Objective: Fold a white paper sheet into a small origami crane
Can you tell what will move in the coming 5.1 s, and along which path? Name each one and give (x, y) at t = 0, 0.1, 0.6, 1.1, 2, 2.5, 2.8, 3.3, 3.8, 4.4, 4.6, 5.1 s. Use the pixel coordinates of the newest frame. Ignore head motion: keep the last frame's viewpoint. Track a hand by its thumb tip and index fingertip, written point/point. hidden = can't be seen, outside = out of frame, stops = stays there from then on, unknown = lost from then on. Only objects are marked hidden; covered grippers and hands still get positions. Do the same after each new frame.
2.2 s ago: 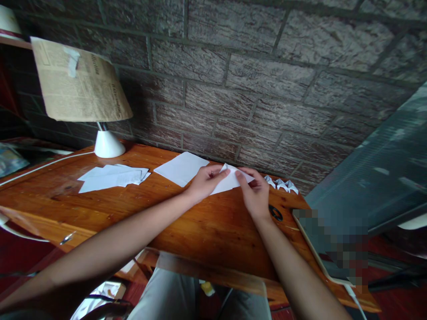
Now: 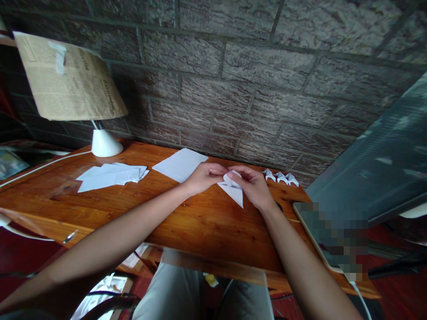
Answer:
partly folded white origami paper: (234, 188) (233, 188) (231, 186) (233, 183) (233, 181) (233, 181) (233, 180) (233, 180) (229, 179) stops
left hand: (232, 179)/(231, 176) (232, 179)/(231, 176) (228, 169)/(229, 167) (233, 173)/(236, 164) (234, 168)/(238, 166) (234, 170)/(238, 166) (234, 169)/(237, 166) (236, 170)/(240, 165) (233, 169)/(235, 164) stops
right hand: (229, 175)/(228, 169) (229, 175)/(227, 169) (231, 170)/(233, 170) (237, 167)/(240, 166) (239, 166)/(243, 167) (239, 169)/(243, 168) (239, 170)/(243, 168) (238, 170)/(243, 168) (234, 168)/(238, 163) (231, 170)/(234, 163) stops

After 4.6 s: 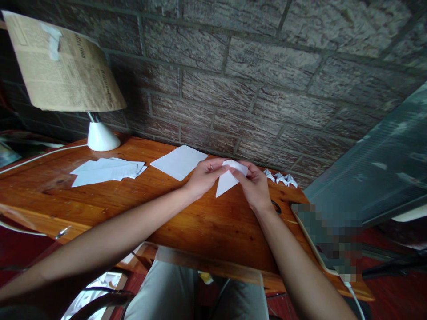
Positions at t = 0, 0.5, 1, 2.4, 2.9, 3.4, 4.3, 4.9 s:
partly folded white origami paper: (228, 178) (228, 177) (228, 177) (229, 177) (242, 173) (238, 174) (237, 175) (235, 171)
left hand: (233, 166)/(234, 162) (233, 166)/(233, 162) (231, 164)/(230, 162) (233, 163)/(233, 162) (250, 160)/(246, 159) (244, 162)/(240, 160) (242, 163)/(240, 161) (241, 160)/(239, 158)
right hand: (233, 168)/(234, 163) (232, 168)/(234, 164) (232, 168)/(236, 167) (234, 167)/(235, 164) (249, 163)/(248, 162) (243, 165)/(243, 165) (243, 164)/(244, 166) (242, 165)/(242, 161)

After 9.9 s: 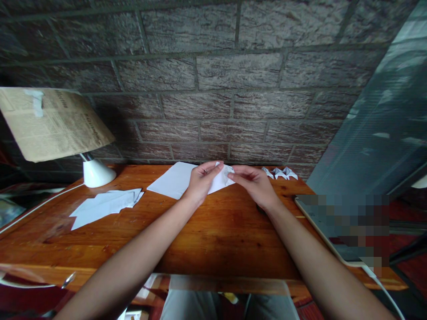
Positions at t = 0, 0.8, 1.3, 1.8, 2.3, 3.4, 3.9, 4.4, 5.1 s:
partly folded white origami paper: (222, 179) (219, 178) (228, 183) (231, 182) (224, 178) (226, 182) stops
left hand: (225, 165)/(223, 163) (222, 165)/(219, 165) (227, 171)/(225, 170) (228, 169)/(225, 167) (223, 166)/(221, 165) (228, 171)/(226, 169) (230, 173)/(227, 169) (230, 173)/(227, 168) (228, 170)/(227, 171)
right hand: (229, 176)/(228, 169) (226, 182)/(224, 166) (234, 175)/(227, 171) (233, 172)/(229, 170) (238, 170)/(232, 165) (232, 174)/(229, 171) (236, 167)/(229, 174) (232, 174)/(229, 172) (231, 174)/(231, 173)

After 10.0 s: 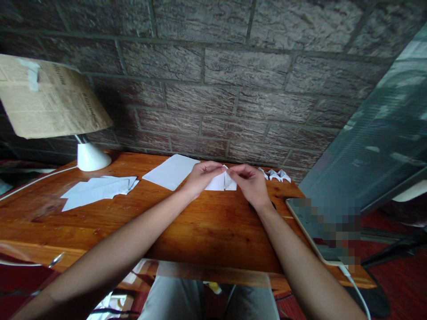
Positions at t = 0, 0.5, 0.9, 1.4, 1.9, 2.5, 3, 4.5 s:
left hand: (227, 168)/(224, 167) (228, 169)/(224, 166) (227, 168)/(224, 165) (223, 164)/(221, 163) (221, 162)/(219, 161) (223, 165)/(222, 167) (224, 164)/(222, 166) (226, 167)/(224, 168)
right hand: (227, 171)/(228, 171) (227, 171)/(228, 171) (227, 171)/(227, 171) (225, 170)/(225, 169) (229, 166)/(225, 167) (231, 167)/(228, 168) (235, 162)/(229, 173) (225, 174)/(223, 171)

